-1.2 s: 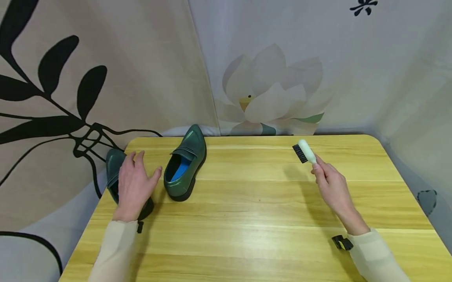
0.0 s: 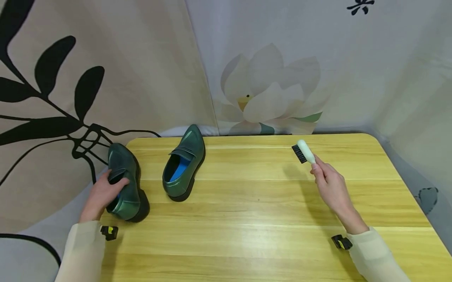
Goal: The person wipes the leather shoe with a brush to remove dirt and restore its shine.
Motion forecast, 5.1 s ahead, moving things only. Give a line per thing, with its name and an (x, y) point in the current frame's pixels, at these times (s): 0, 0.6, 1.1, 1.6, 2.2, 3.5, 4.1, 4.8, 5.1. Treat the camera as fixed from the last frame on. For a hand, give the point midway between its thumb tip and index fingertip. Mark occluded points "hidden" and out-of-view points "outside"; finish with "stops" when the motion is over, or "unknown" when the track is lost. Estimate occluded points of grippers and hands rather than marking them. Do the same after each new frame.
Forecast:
green leather loafer: (127, 182) (115, 154) (172, 146) (248, 167) (271, 182) (272, 184) (273, 185) (281, 178) (283, 176)
white shoe brush: (304, 153) (306, 152) (308, 153) (304, 155) (302, 163) (295, 163) (296, 163) (306, 162) (307, 162)
left hand: (114, 172) (101, 147) (158, 136) (237, 157) (266, 169) (251, 173) (247, 186) (256, 170) (257, 168)
right hand: (309, 159) (309, 159) (312, 162) (310, 163) (299, 169) (293, 170) (294, 171) (304, 169) (305, 170)

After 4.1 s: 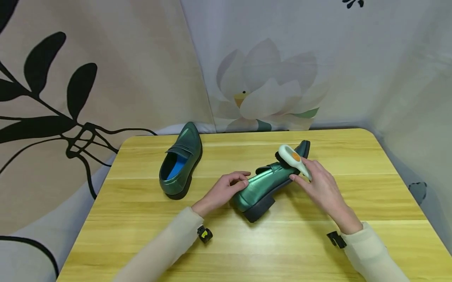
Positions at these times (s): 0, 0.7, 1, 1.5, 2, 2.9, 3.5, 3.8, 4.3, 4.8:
green leather loafer: (269, 181) (276, 173) (277, 172) (274, 172) (279, 168) (278, 168) (280, 168) (280, 167) (276, 172) (277, 172)
white shoe brush: (293, 159) (303, 158) (304, 158) (292, 163) (269, 186) (299, 179) (257, 182) (267, 167) (281, 164) (285, 167)
left hand: (245, 183) (253, 167) (254, 165) stops
right hand: (291, 167) (301, 165) (302, 166) (291, 167) (273, 188) (300, 180) (260, 183) (266, 171) (282, 169) (286, 173)

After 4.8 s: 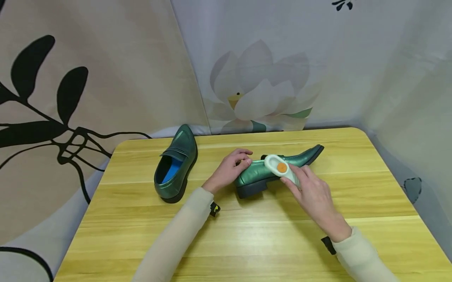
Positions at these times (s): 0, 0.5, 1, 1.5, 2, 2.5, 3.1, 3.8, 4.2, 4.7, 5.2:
white shoe brush: (280, 168) (285, 164) (298, 165) (285, 167) (268, 178) (306, 166) (315, 159) (327, 149) (289, 166) (318, 149) (305, 157)
right hand: (281, 174) (285, 170) (297, 169) (287, 172) (270, 180) (302, 171) (313, 165) (326, 154) (290, 169) (317, 155) (307, 160)

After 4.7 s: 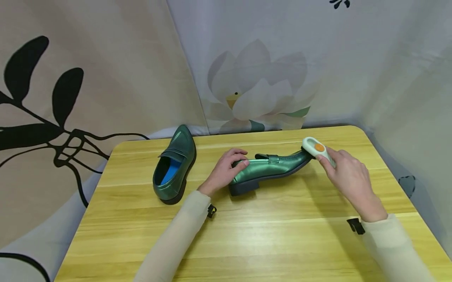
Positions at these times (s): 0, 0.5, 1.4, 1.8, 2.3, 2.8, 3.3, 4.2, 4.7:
white shoe brush: (317, 149) (304, 157) (280, 164) (257, 170) (268, 169) (274, 167) (278, 169) (327, 147) (306, 163)
right hand: (316, 154) (306, 160) (279, 168) (258, 172) (268, 172) (273, 171) (279, 171) (329, 151) (306, 168)

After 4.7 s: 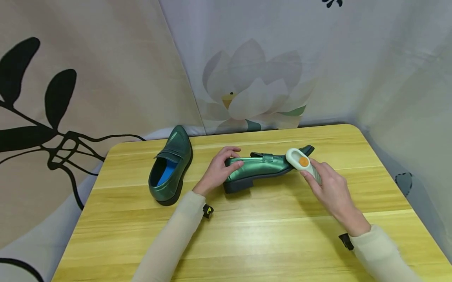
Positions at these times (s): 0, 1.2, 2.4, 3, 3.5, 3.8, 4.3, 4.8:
white shoe brush: (302, 162) (279, 166) (264, 173) (268, 170) (293, 163) (295, 164) (307, 159) (326, 148)
right hand: (302, 166) (280, 168) (264, 175) (269, 173) (291, 167) (297, 168) (309, 163) (325, 153)

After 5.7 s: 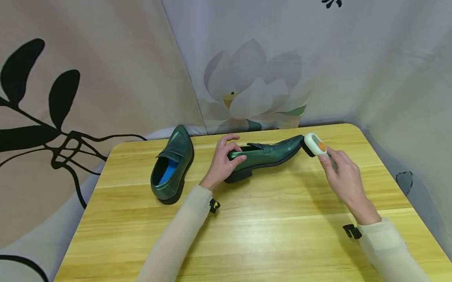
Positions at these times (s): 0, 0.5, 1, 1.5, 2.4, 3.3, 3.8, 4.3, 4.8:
green leather loafer: (263, 157) (266, 163) stops
white shoe brush: (317, 146) (308, 151) (300, 156) (283, 174) (267, 162) (268, 149) (282, 168) (270, 150) (276, 159)
left hand: (240, 155) (240, 171) (242, 175) (244, 164) (243, 167) stops
right hand: (318, 151) (309, 155) (301, 161) (283, 179) (268, 166) (267, 154) (282, 173) (270, 157) (275, 165)

